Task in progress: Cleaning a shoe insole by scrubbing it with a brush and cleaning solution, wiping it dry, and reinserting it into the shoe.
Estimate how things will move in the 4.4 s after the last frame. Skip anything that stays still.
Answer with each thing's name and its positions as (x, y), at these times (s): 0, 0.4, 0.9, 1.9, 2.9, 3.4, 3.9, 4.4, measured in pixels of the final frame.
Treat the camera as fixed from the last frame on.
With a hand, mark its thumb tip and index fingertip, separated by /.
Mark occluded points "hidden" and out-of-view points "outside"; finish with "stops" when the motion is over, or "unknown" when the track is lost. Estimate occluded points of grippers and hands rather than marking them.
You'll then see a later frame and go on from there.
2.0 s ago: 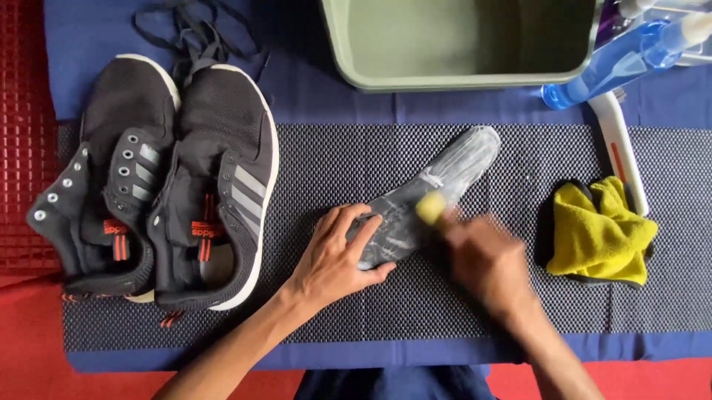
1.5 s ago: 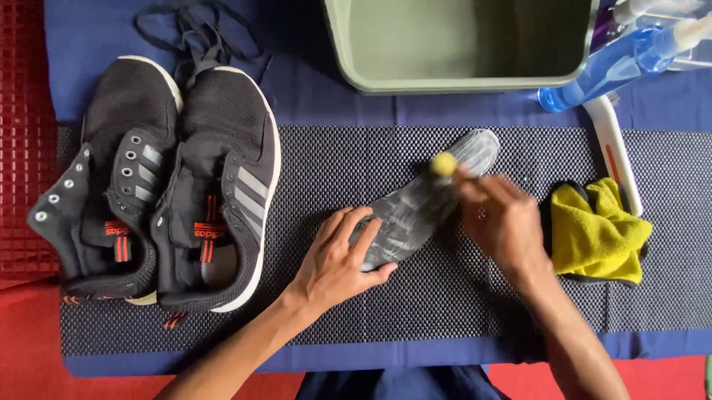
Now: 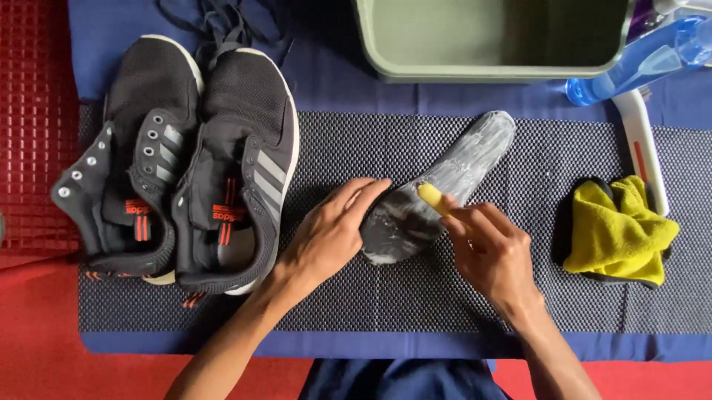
yellow scrub brush: (447, 209) (436, 232) (412, 217) (430, 269) (503, 204) (549, 162) (529, 134) (561, 160)
left hand: (356, 215)/(391, 182) (374, 210)/(401, 192) (379, 195)/(405, 199) (400, 220)/(404, 195) (394, 219)/(411, 209) stops
right hand: (446, 216)/(445, 216) (436, 239)/(430, 220) (413, 225)/(406, 201) (437, 275)/(430, 269) (509, 209)/(507, 214) (541, 161)/(543, 175) (519, 145)/(518, 145) (528, 183)/(561, 143)

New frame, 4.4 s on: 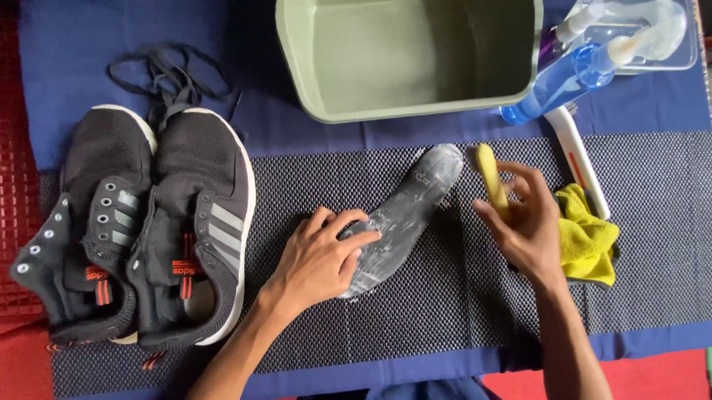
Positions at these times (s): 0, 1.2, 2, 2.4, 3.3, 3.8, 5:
dark shoe insole: (400, 221) (434, 223) (415, 226) (411, 224) (411, 224) (409, 225) (415, 228)
yellow scrub brush: (493, 184) (508, 200) stops
yellow and gray microfiber cloth: (581, 237) (581, 244) (635, 278) (634, 252) (516, 232) (517, 214) (479, 250)
left hand: (352, 255)/(373, 241) (388, 286)/(389, 238) (377, 291)/(375, 239) (376, 291)/(375, 238) (376, 285)/(380, 239) (374, 287)/(379, 241) (393, 267)/(409, 273)
right hand: (472, 205)/(496, 165) (619, 234)/(622, 228) (702, 257)/(701, 278) (665, 270)/(678, 273) (457, 219)/(443, 208) (512, 208)/(501, 185) (451, 278)/(430, 257)

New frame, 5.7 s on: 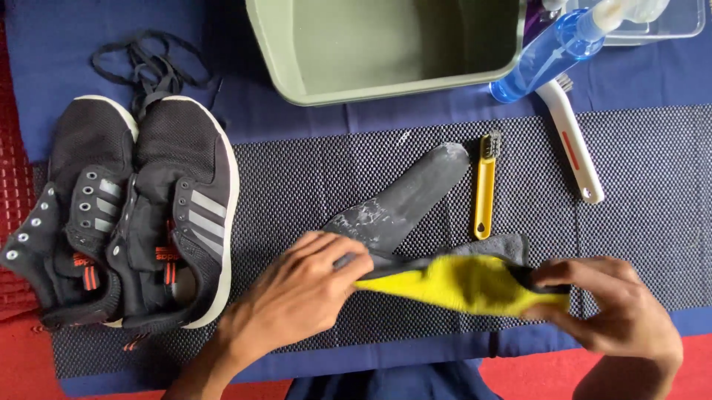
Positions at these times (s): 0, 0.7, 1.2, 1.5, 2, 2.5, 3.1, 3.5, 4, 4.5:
dark shoe insole: (392, 209) (392, 209) (392, 209) (392, 209) (378, 208) stops
yellow and gray microfiber cloth: (465, 278) (506, 254) (553, 297) (486, 292) (606, 216) (447, 199) (471, 159) (467, 152) (550, 139) (474, 188)
left hand: (349, 278)/(365, 281) (452, 282)/(442, 234) (470, 283)/(457, 285) (491, 320)/(490, 312) (391, 259)/(394, 229) (410, 274)/(402, 231) (407, 281)/(404, 228) (405, 281)/(406, 226) (402, 275)/(406, 223) (392, 249)/(401, 224)
right hand: (544, 295)/(541, 287) (592, 284)/(599, 252) (696, 330)/(665, 312) (506, 336)/(490, 294) (629, 219)/(635, 220) (424, 234)/(401, 207) (449, 199)/(435, 149) (491, 179)/(465, 132) (519, 202)/(523, 165) (443, 226)/(415, 194)

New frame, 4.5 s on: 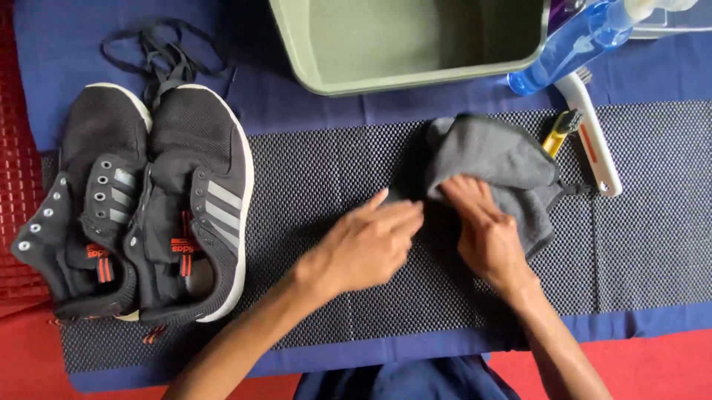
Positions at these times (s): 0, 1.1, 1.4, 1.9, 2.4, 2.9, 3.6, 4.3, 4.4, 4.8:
dark shoe insole: (406, 194) (410, 191) (409, 187) (416, 189) (418, 185) (402, 208) (412, 200) (410, 198) (409, 197) (404, 205)
yellow and gray microfiber cloth: (495, 178) (448, 228) (447, 223) (407, 229) (401, 230) (511, 220) (434, 231) (409, 253) (461, 258) (559, 229)
left hand: (411, 238)/(420, 214) (426, 154)/(436, 150) (435, 165)/(436, 150) (440, 174)/(440, 152) (438, 174)/(438, 148) (426, 155)/(438, 147) (420, 136)/(440, 148) (436, 178)/(434, 148) (429, 166)/(432, 149) (370, 247)/(365, 202)
right hand: (461, 216)/(434, 183) (407, 275)/(378, 248) (394, 256)/(369, 227) (354, 272)/(323, 255) (342, 277)/(317, 261) (558, 254)/(553, 223) (429, 286)/(380, 236) (419, 298)/(388, 278) (515, 272)/(493, 244) (634, 196)/(615, 219)

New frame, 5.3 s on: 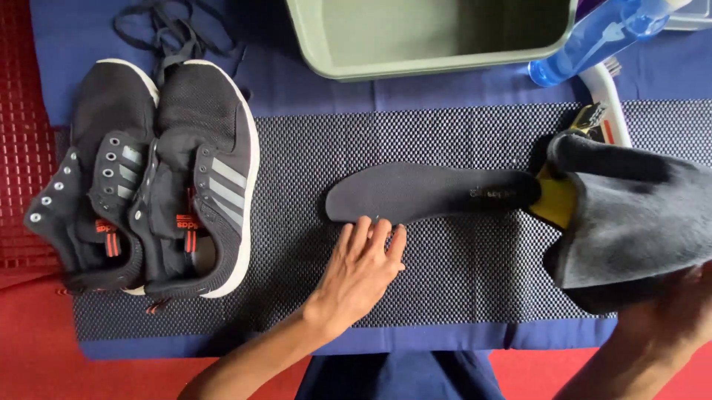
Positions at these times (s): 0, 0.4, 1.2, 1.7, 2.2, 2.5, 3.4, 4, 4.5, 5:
dark shoe insole: (432, 192) (427, 195) (415, 199) (424, 193) (400, 204) (399, 207) (448, 176) (448, 176) (448, 176) (456, 176)
yellow and gray microfiber cloth: (629, 217) (547, 188) (474, 180) (672, 201) (624, 206) (607, 219) stops
black Adidas sneaker: (197, 181) (197, 181) (197, 181) (197, 181) (197, 181) (197, 181) (197, 181) (261, 170) (381, 205) (389, 212)
left hand: (398, 259)/(401, 233) (398, 241)/(389, 165) (391, 242)/(375, 154) (394, 243)/(385, 175) (356, 236)/(375, 219) (358, 239)/(378, 217) (175, 307)/(147, 272) (243, 299)/(250, 302) (447, 345)/(415, 306) (398, 280)/(410, 251)
right hand: (702, 220)/(678, 192) (509, 248)/(499, 208) (431, 230)/(399, 203) outside (556, 222)/(584, 183) (492, 233)/(510, 190) (347, 264)/(338, 226) (295, 291)/(284, 276) (459, 288)/(428, 283) (440, 198)/(451, 159)

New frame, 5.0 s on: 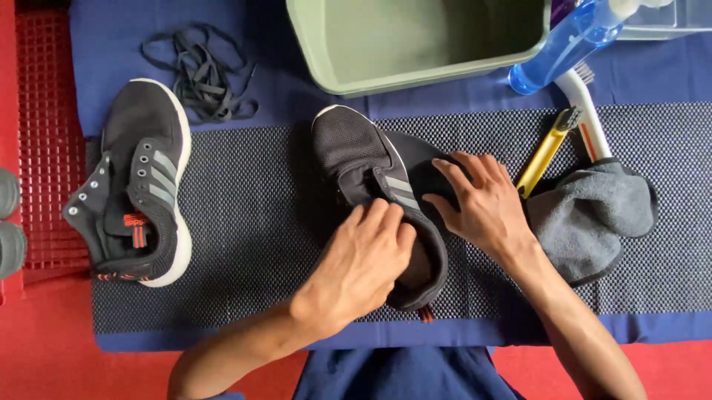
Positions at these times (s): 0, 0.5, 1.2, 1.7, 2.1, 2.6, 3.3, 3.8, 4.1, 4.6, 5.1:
dark shoe insole: (447, 178) (464, 187) (529, 247) (459, 298) (445, 312) (439, 309) (464, 338) (466, 335) (458, 328) (445, 304) (436, 285)
black Adidas sneaker: (382, 208) (388, 206) (376, 242) (357, 239) (358, 237) (354, 234) (352, 232) (345, 231) (345, 232) (349, 231) (351, 229)
left hand: (389, 268)/(398, 240) (394, 236)/(384, 238) (333, 188)/(328, 191) (319, 190)/(316, 191) (319, 195)/(319, 190) (327, 206)/(329, 193) (325, 211)/(329, 194) (321, 210)/(330, 197) (323, 215)/(334, 200) (317, 208)/(325, 192) (314, 211)/(316, 189)
right hand: (429, 195)/(437, 158) (461, 184)/(462, 166) (543, 305)/(552, 236) (462, 339)/(464, 292) (453, 343)/(453, 305) (408, 368)/(427, 285) (375, 263)/(339, 241) (367, 252)/(376, 264) (364, 248)/(365, 249) (361, 260)/(358, 256) (399, 285)/(374, 246)

